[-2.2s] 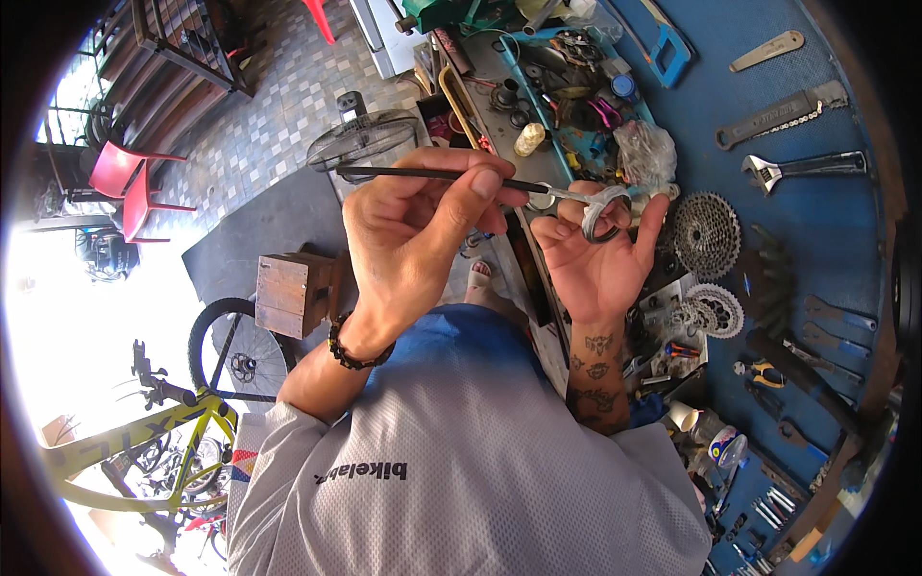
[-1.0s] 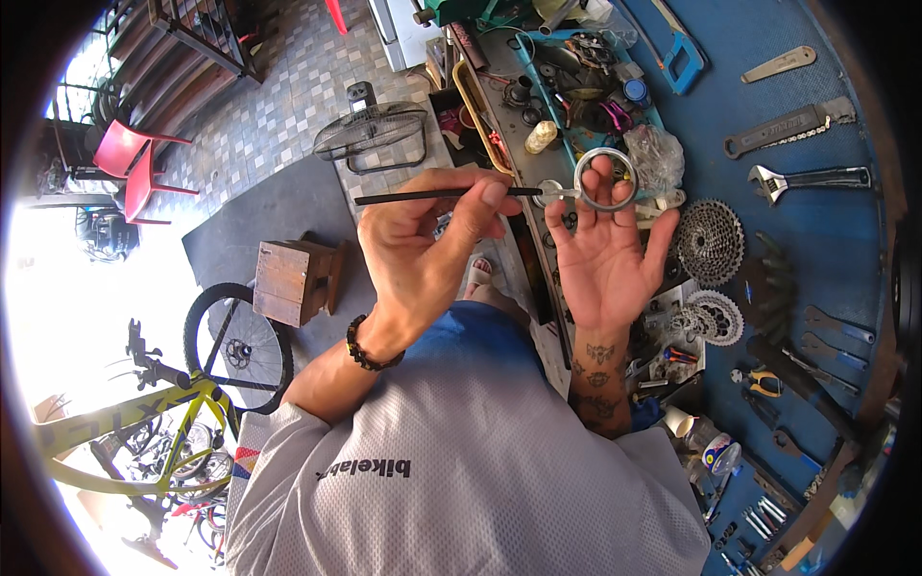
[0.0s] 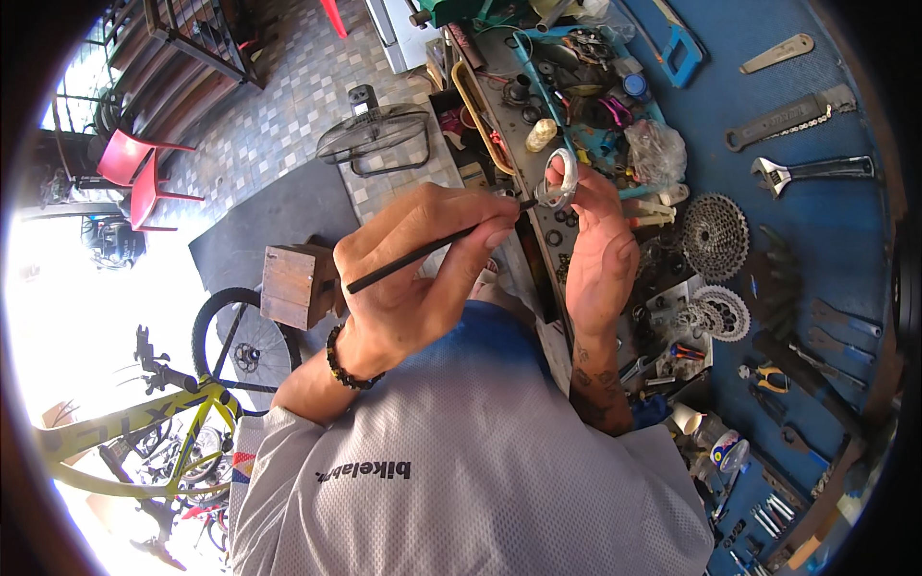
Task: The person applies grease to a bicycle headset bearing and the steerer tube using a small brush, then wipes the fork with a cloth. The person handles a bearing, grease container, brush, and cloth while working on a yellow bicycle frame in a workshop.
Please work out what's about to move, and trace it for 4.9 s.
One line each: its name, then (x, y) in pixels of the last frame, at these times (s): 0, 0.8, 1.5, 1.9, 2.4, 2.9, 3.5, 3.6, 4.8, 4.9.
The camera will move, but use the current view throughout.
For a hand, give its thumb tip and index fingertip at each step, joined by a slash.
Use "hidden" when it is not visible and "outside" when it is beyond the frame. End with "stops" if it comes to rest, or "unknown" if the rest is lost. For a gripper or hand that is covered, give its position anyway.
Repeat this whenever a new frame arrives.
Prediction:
thin black-handled brush: (449, 239) (452, 242) (450, 266) (460, 267) (455, 260) (456, 260) (454, 257) (452, 258) (467, 253) (461, 255)
silver headset bearing ring: (560, 176) (550, 179) (545, 187) (552, 172) (544, 171) (550, 163) (554, 158) stops
left hand: (495, 224)/(499, 206) (490, 229)/(495, 207) (488, 245)/(497, 225) (484, 256)/(494, 235) (490, 240)/(498, 216) (478, 250)/(487, 230) (478, 249)/(483, 226) (478, 249)/(484, 225) (491, 242)/(499, 217) (480, 242)/(490, 221)
right hand: (631, 243)/(556, 187) (615, 246)/(550, 186) (613, 257)/(551, 183) (649, 240)/(553, 174) (631, 239)/(545, 174) (676, 214)/(558, 156) (677, 201)/(568, 150) (680, 206)/(570, 149) (679, 209)/(566, 142) (684, 206)/(571, 141)

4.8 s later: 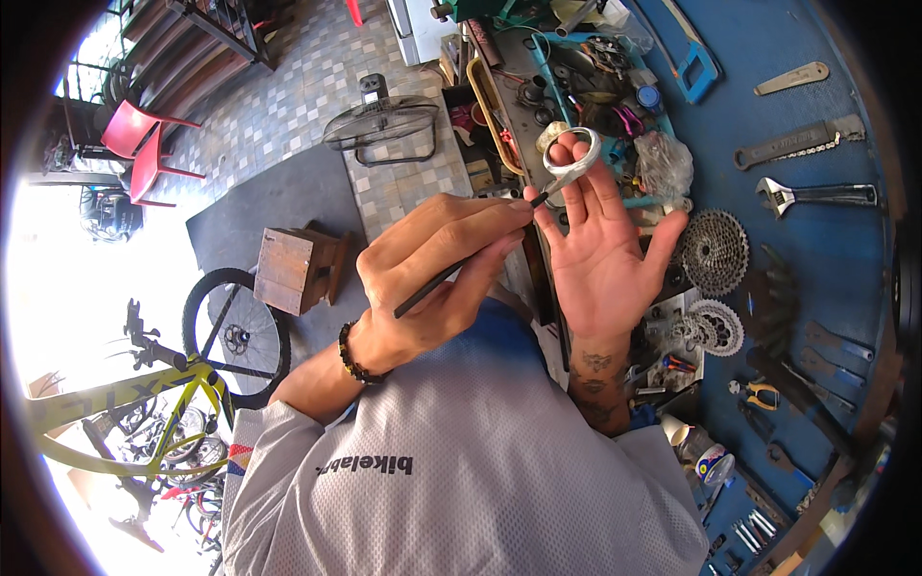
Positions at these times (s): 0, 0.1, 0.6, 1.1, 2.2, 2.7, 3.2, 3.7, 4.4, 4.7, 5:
thin black-handled brush: (483, 243) (475, 245) (468, 247) (426, 218) (432, 199) (437, 174) (429, 170) (426, 164) (424, 184) (415, 177) (413, 198)
silver headset bearing ring: (572, 151) (575, 152) (574, 155) (579, 172) (575, 187) (574, 191) (567, 193) (566, 193) (579, 184) stops
left hand: (507, 235)/(519, 210) (495, 235)/(508, 213) (492, 235)/(505, 213) (448, 220)/(463, 199) (458, 205)/(469, 186) (473, 176)/(482, 154) (458, 171)/(466, 151) (456, 168)/(464, 147) (452, 184)/(463, 164) (443, 178)/(451, 157) (448, 198)/(456, 179)
right hand: (689, 219)/(584, 144) (694, 217)/(589, 143) (686, 208)/(587, 146) (691, 218)/(602, 172) (691, 217)/(597, 191) (694, 224)/(591, 176) (689, 225)/(589, 185) (688, 220)/(583, 186) (697, 210)/(601, 187) stops

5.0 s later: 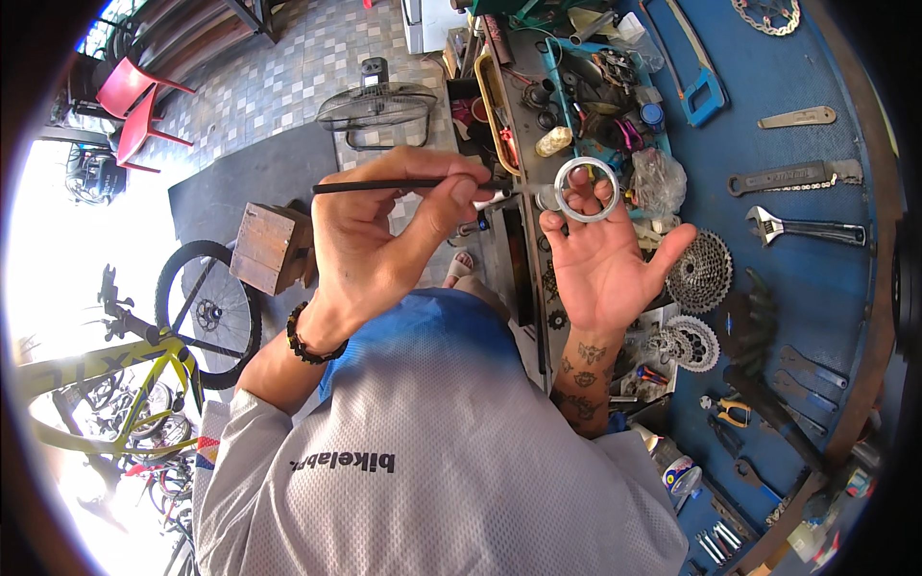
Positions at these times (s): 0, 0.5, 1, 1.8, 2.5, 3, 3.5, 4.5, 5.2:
thin black-handled brush: (429, 183) (434, 184) (427, 167) (492, 207) (469, 191) (496, 205) (463, 193) (462, 194) (480, 204)
silver headset bearing ring: (586, 189) (584, 189) (595, 176) (598, 166) (597, 164) (584, 158) (590, 159) (603, 167) (617, 173)
left hand: (466, 187)/(476, 169) (464, 189)/(475, 173) (454, 171)/(464, 155) (526, 217)/(536, 190) (501, 198)/(513, 175) (518, 210)/(532, 187) (492, 198)/(505, 174) (495, 198)/(510, 172) (507, 209)/(524, 183)
right hand: (697, 234)/(608, 191) (694, 239)/(604, 190) (674, 219)/(606, 164) (679, 227)/(605, 159) (684, 228)/(607, 153) (682, 226)/(594, 149) (689, 232)/(602, 151) (682, 307)/(611, 159) (687, 333)/(619, 165)

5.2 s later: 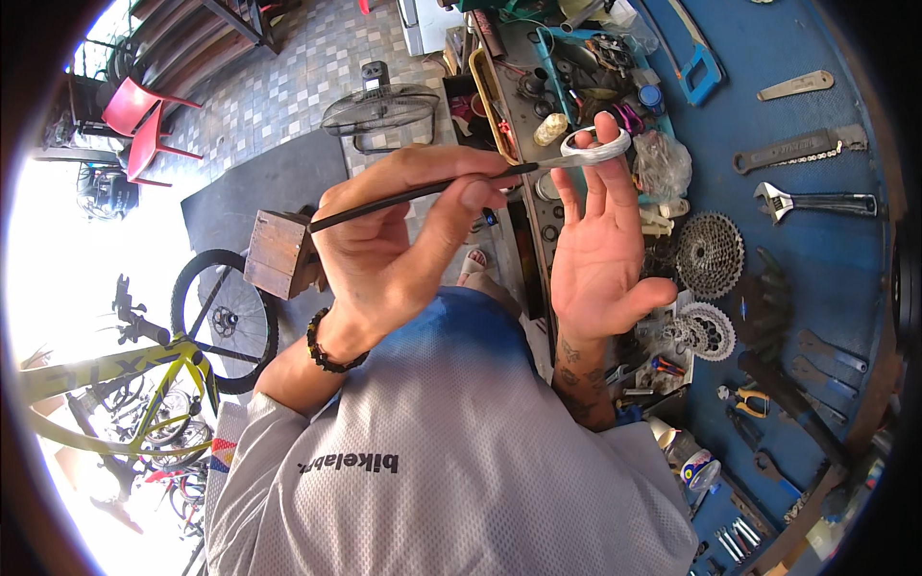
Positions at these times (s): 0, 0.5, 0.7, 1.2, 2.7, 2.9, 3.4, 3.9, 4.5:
thin black-handled brush: (447, 184) (437, 177) (462, 169) (411, 167) (343, 77) (333, 125) (341, 187) (337, 196) (277, 228)
silver headset bearing ring: (595, 144) (581, 142) (586, 140) (582, 136) (518, 213) (512, 214) (507, 205) (511, 204) (453, 171)
left hand: (476, 188)/(488, 159) (479, 178)/(493, 146) (504, 171)/(518, 134) (438, 166)/(445, 140) (355, 84)/(392, 64) (393, 138)/(396, 107) (419, 189)/(402, 147) (407, 188)/(398, 147) (329, 209)/(324, 175)
right hand: (683, 310)/(601, 138) (575, 331)/(578, 144) (530, 318)/(566, 150) (517, 291)/(571, 141) (485, 341)/(514, 239) (485, 334)/(510, 239) (482, 323)/(508, 226) (484, 325)/(509, 224) (442, 304)/(457, 188)

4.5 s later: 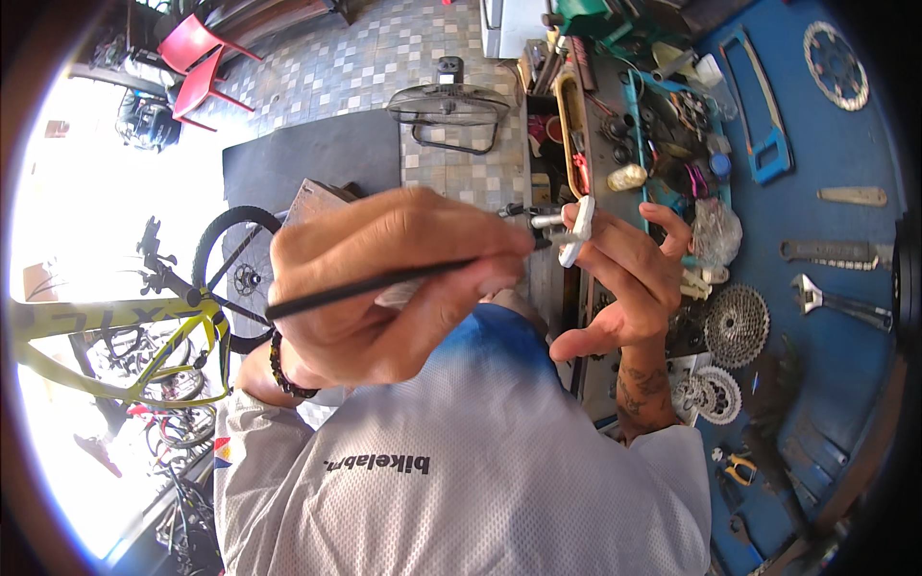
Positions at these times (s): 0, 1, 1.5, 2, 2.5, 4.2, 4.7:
thin black-handled brush: (432, 269) (167, 240) hidden hidden hidden hidden hidden
left hand: (496, 265)/(504, 231) (165, 230)/(170, 229) (182, 235)/(185, 231) (186, 235)/(185, 236) (177, 247)/(177, 255) unknown

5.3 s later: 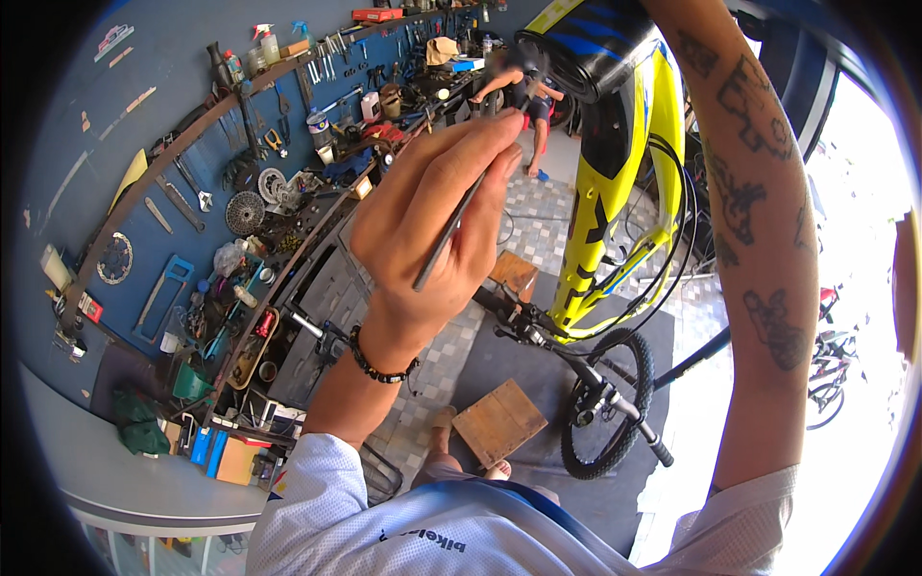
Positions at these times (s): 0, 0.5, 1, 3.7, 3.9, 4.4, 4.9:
thin black-handled brush: (478, 184) (435, 143) (422, 135) hidden hidden hidden hidden
small round grease container: hidden hidden hidden (245, 272) (264, 278) (325, 294) (405, 313)
left hand: (501, 151)/(503, 117) (473, 125)/(475, 95) (462, 111)/(459, 81) (318, 269)/(317, 258) (285, 273)/(272, 262) (278, 264)/(266, 257) (370, 310)/(390, 253)
right hand: outside outside outside (667, 291)/(694, 266) (529, 386)/(549, 370) (383, 339)/(398, 328) (388, 327)/(418, 295)

